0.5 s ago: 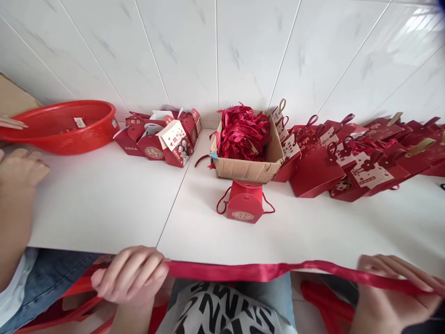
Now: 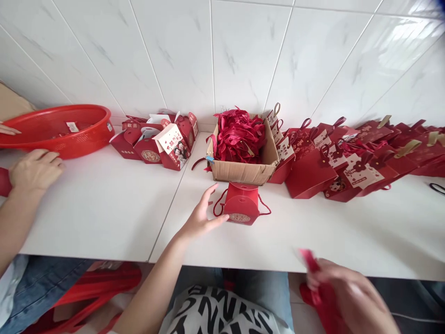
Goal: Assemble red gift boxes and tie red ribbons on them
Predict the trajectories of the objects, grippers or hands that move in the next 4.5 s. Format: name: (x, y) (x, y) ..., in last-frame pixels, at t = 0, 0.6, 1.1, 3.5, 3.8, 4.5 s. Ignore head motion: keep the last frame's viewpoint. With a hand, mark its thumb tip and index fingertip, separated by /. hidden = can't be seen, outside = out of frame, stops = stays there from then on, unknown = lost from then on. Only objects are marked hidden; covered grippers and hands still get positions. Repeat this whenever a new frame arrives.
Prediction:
small red gift box with cord handles: (242, 205) (245, 205) (242, 205) (244, 223) (244, 223) (242, 226)
red satin ribbon: (272, 263) (281, 254) (292, 251) hidden (244, 288) (261, 251)
left hand: (226, 213)/(219, 186) (235, 197)/(228, 177) (233, 215)/(228, 194) unknown

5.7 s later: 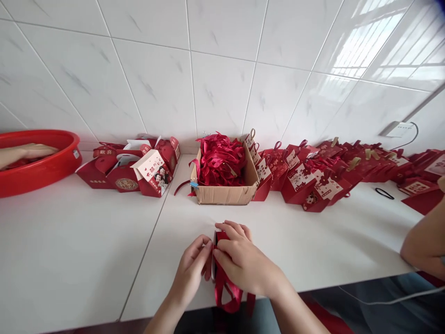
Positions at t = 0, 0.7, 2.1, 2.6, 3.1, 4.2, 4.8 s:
red satin ribbon: (228, 289) (232, 253) (226, 250) (228, 248) (236, 244) (225, 249) (226, 243)
left hand: (213, 241)/(212, 257) (178, 251)/(174, 261) (125, 252)/(127, 249) unknown
right hand: (217, 252)/(219, 267) (260, 273)/(258, 280) (297, 246)/(301, 257) (298, 249)/(300, 257) (290, 244)/(290, 240) (289, 274)/(281, 281) (270, 258)/(273, 267)

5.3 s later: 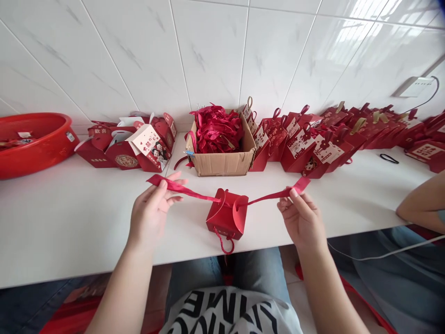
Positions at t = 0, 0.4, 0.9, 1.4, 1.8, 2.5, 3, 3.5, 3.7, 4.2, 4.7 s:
small red gift box with cord handles: (227, 214) (227, 231) (224, 258) (230, 258) (237, 220) (210, 192) (222, 185) (213, 186) stops
red satin ribbon: (226, 201) (236, 206) (225, 205) (230, 206) (232, 178) (214, 162) (221, 157) (217, 159) stops
left hand: (165, 180)/(178, 179) (178, 165)/(188, 162) (207, 138)/(206, 154) (223, 127)/(218, 151) (207, 99)/(202, 103) (198, 100)/(197, 112) (201, 91)/(194, 105) (200, 90)/(196, 101) (201, 89)/(200, 97) (207, 92)/(208, 104) (200, 85)/(198, 101)
right hand: (291, 191)/(292, 191) (296, 174)/(296, 177) (272, 142)/(272, 152) (275, 120)/(277, 139) (264, 94)/(265, 119) (238, 94)/(245, 117) (240, 89)/(249, 113) (240, 91)/(246, 115) (239, 93)/(246, 115) (241, 96)/(248, 118) (243, 96)/(250, 119)

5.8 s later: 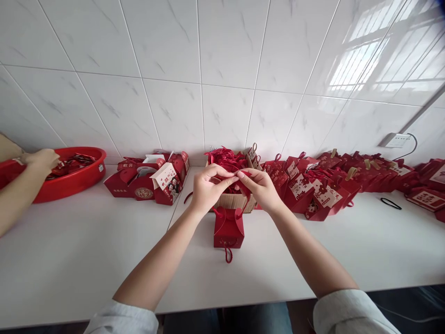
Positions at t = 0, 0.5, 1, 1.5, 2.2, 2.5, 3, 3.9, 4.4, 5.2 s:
red satin ribbon: (233, 197) (229, 194) (231, 191) (225, 195) (229, 192) (229, 206) (230, 220) stops
left hand: (240, 178)/(231, 180) (238, 177)/(232, 176) (239, 184)/(236, 184) (237, 180)/(230, 186) (229, 183)/(223, 187) (203, 181)/(198, 186) (184, 219)/(176, 228) (224, 217)/(222, 209) (226, 219)/(223, 211) (227, 218)/(214, 223)
right hand: (239, 173)/(232, 177) (238, 174)/(238, 177) (238, 175)/(243, 170) (231, 207)/(228, 189) (249, 204)/(262, 215) (275, 215)/(285, 228) (287, 230)/(285, 237) (234, 230)/(232, 212) (235, 229)/(230, 213) (241, 223)/(250, 233)

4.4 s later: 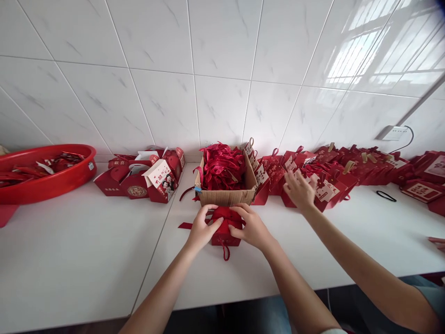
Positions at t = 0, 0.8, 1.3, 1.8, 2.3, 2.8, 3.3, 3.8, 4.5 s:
small red gift box with cord handles: (226, 227) (226, 226) (228, 231) (228, 235) stops
red satin ribbon: (226, 219) (226, 218) (228, 224) (235, 222) (233, 224) (228, 223) (225, 223) (230, 223) (231, 216)
left hand: (221, 217)/(218, 209) (222, 216)/(210, 221) (224, 223)/(211, 226) (227, 224)/(226, 218) (229, 215)/(230, 218) (221, 220)/(213, 230) (217, 221)/(208, 226) (227, 224)/(231, 228) (263, 207)/(254, 201)
right hand: (231, 227)/(226, 210) (237, 220)/(247, 230) (243, 223)/(251, 233) (243, 220)/(239, 223) (234, 224)/(233, 221) (231, 220)/(230, 225) (231, 222)/(232, 228) (229, 227)/(224, 231) (228, 224)/(235, 238)

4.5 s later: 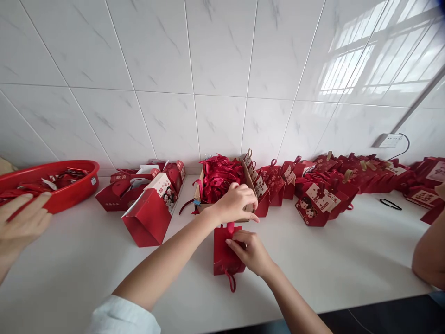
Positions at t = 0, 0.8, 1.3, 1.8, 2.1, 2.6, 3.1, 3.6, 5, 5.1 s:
red satin ribbon: (231, 230) (232, 230) (233, 227) (234, 228) (234, 229) (233, 232) (236, 241) (238, 243) (233, 249) (233, 249)
left hand: (263, 221)/(253, 214) (226, 240)/(225, 243) (227, 239)/(226, 242) (225, 236)/(227, 239) (226, 234)/(229, 237) (228, 240)/(230, 239) (225, 240)/(231, 239) (226, 237)/(233, 239) (226, 242)/(227, 243) (228, 241)/(225, 244)
right hand: (229, 240)/(236, 254) (233, 237)/(236, 235) (234, 239)/(230, 236) (235, 240)/(231, 241) (232, 240)/(230, 246) (232, 238)/(228, 245) (243, 222)/(249, 220) (279, 223)/(283, 217) (243, 237)/(228, 251) (243, 237)/(228, 251)

